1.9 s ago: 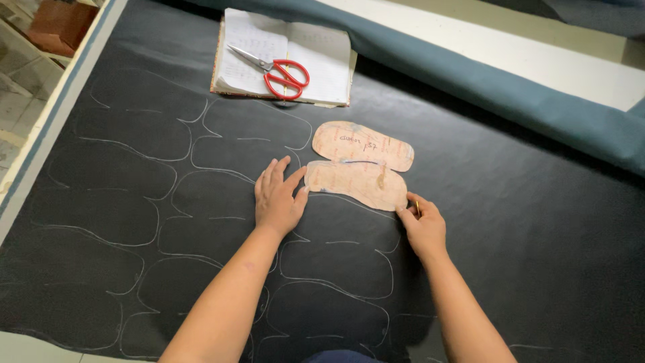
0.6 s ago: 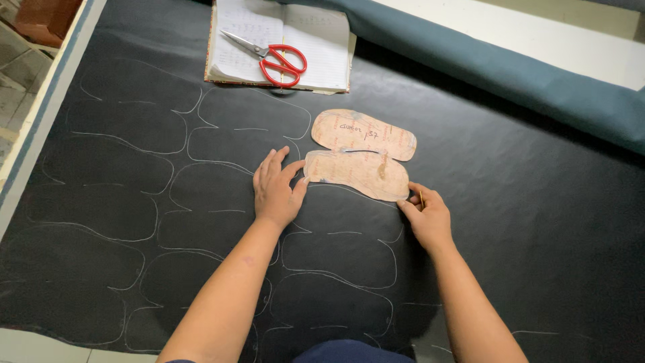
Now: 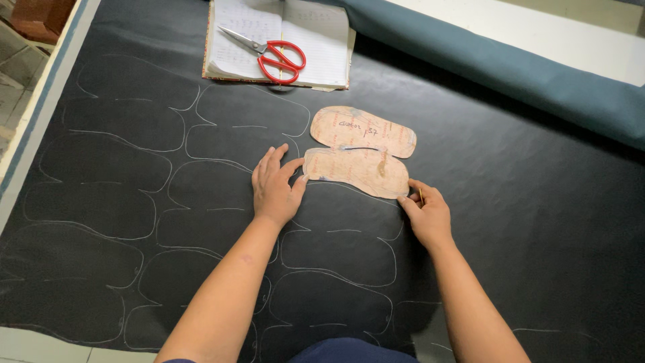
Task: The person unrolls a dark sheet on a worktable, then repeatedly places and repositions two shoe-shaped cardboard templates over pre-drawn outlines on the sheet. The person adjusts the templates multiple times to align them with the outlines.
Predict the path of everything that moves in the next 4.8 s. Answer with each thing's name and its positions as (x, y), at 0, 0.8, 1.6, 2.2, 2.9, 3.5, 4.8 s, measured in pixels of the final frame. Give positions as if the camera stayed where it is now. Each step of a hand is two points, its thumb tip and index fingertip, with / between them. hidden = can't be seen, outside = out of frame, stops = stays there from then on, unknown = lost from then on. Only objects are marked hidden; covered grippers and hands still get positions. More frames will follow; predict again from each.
thin gold marking pen: (420, 197) (376, 146) (306, 158) (325, 126) (417, 122) (410, 155) (357, 146)
left hand: (305, 179)/(302, 162) (381, 210)/(369, 181) (381, 205)/(384, 179) (380, 210)/(368, 180) (380, 213)/(372, 181) (374, 186)/(370, 181) (359, 183)/(362, 178)
right hand: (401, 199)/(411, 183) (377, 156)/(377, 153) (303, 157)/(306, 153) (323, 128)/(328, 126) (417, 120)/(419, 120) (410, 156)/(411, 154) (365, 143)/(364, 143)

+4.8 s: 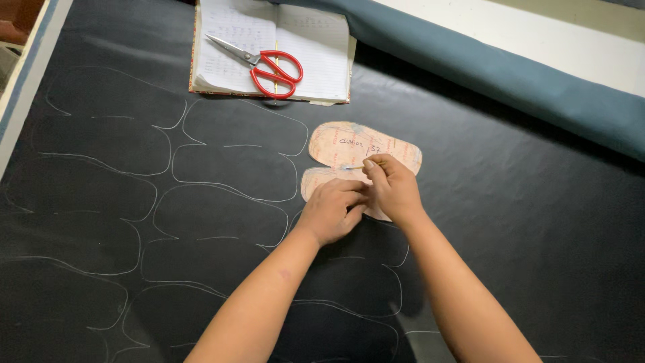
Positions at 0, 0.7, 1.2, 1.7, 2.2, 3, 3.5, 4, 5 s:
joined pair of cardboard sole templates: (361, 170) (360, 171) (460, 247) (490, 272) (518, 293) (468, 289) stops
thin gold marking pen: (359, 167) (424, 201) hidden hidden hidden hidden (534, 333) (529, 333) (527, 338)
left hand: (362, 209)/(366, 204) (363, 217)/(364, 204) (365, 215)/(359, 189) (379, 252)/(369, 217) (413, 361)/(399, 324) (424, 321)/(419, 299) (412, 323)/(411, 300) (409, 323)/(409, 301) (409, 325)/(408, 306)
right hand: (368, 164)/(367, 163) (415, 196)/(421, 192) (485, 297)/(503, 293) (518, 328)/(535, 321) (575, 339)/(576, 328) (514, 327)/(510, 318) (514, 326)/(515, 318) (508, 329)/(513, 315) (506, 337)/(513, 317)

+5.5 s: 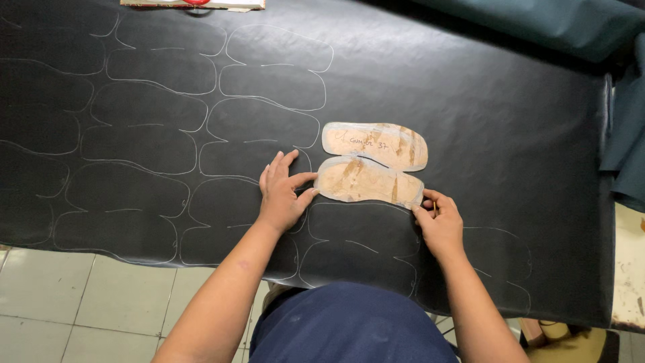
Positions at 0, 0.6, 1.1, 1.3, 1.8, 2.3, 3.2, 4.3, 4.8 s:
thin gold marking pen: (434, 207) (433, 207) (366, 162) (351, 166) (315, 175) (344, 137) (429, 133) (397, 203) (333, 192)
left hand: (316, 192)/(315, 177) (315, 193)/(314, 178) (361, 214)/(360, 194) (366, 220)/(367, 211) (368, 217)/(370, 208) (363, 201)/(363, 180) (358, 212)/(364, 188) (364, 166)/(363, 179) (356, 149)/(366, 173)
right hand: (414, 207)/(423, 193) (415, 208)/(424, 194) (368, 173)/(368, 168) (329, 183)/(331, 180) (313, 178)/(316, 176) (338, 138)/(343, 139) (431, 131)/(434, 130) (398, 204)/(400, 201) (335, 196)/(333, 193)

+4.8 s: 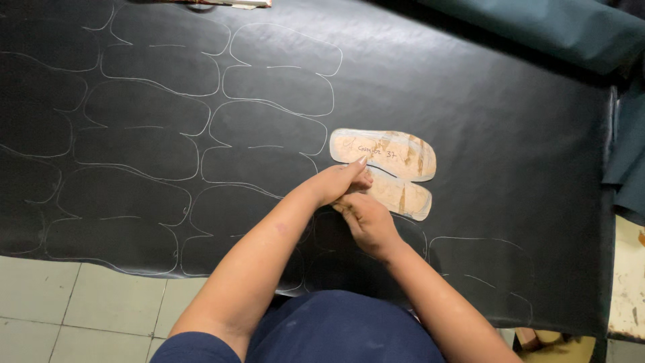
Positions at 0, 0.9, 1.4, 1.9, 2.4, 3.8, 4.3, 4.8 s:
joined pair of cardboard sole templates: (380, 172) (381, 171) (380, 173) (382, 172) (400, 90) (393, 93) stops
thin gold marking pen: (340, 204) (409, 171) hidden hidden hidden (453, 129) (453, 127) hidden
left hand: (363, 158)/(371, 182) (360, 208)/(366, 197) (359, 208)/(364, 196) (360, 199)/(362, 187) (339, 125)/(333, 102) (339, 117)/(334, 109) (390, 152)/(388, 120) (389, 150)/(387, 118)
right hand: (342, 209)/(340, 205) (408, 172)/(411, 171) (433, 202)/(431, 205) (429, 205)/(427, 207) (441, 122)/(442, 120) (431, 125)/(437, 125) (431, 125)/(438, 128) (365, 101)/(365, 100)

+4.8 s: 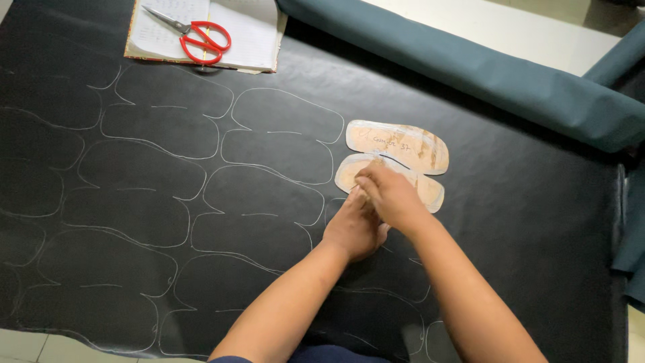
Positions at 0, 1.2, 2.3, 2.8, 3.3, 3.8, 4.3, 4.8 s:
thin gold marking pen: hidden (370, 140) (454, 141) (445, 169) (453, 202) (390, 199) (414, 176) (408, 159)
left hand: (387, 226)/(387, 193) (388, 225)/(384, 190) (387, 227)/(384, 190) (387, 228)/(385, 193) (386, 227)/(386, 194) (378, 153)/(379, 181) (374, 187)/(375, 188) (373, 196)/(375, 191)
right hand: (364, 180)/(364, 177) (365, 142)/(368, 142) (456, 138)/(458, 137) (443, 168)/(445, 167) (453, 200)/(454, 198) (389, 199)/(391, 195) (399, 173)/(396, 173) (408, 158)/(407, 156)

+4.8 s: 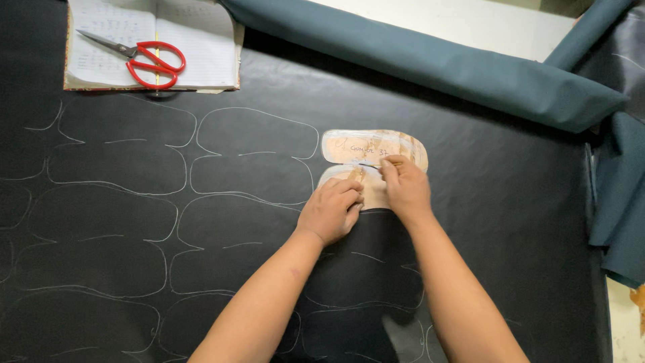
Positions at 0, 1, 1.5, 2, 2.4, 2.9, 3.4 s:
joined pair of cardboard sole templates: (373, 169) (475, 245) (522, 275) (521, 274) (520, 274) (492, 284) (484, 277)
thin gold marking pen: (389, 163) hidden hidden hidden hidden (548, 305) (539, 304)
left hand: (359, 207)/(360, 202) (357, 210)/(353, 199) (391, 303)/(374, 270) (410, 341)/(414, 312) (411, 344)/(416, 318) (438, 322)/(431, 294) (438, 319)/(434, 296)
right hand: (388, 163)/(388, 161) (501, 290)/(517, 287) (540, 328)/(564, 322) (539, 324)/(558, 317) (537, 324)/(556, 317) (537, 304)/(538, 290) (522, 308)/(526, 288)

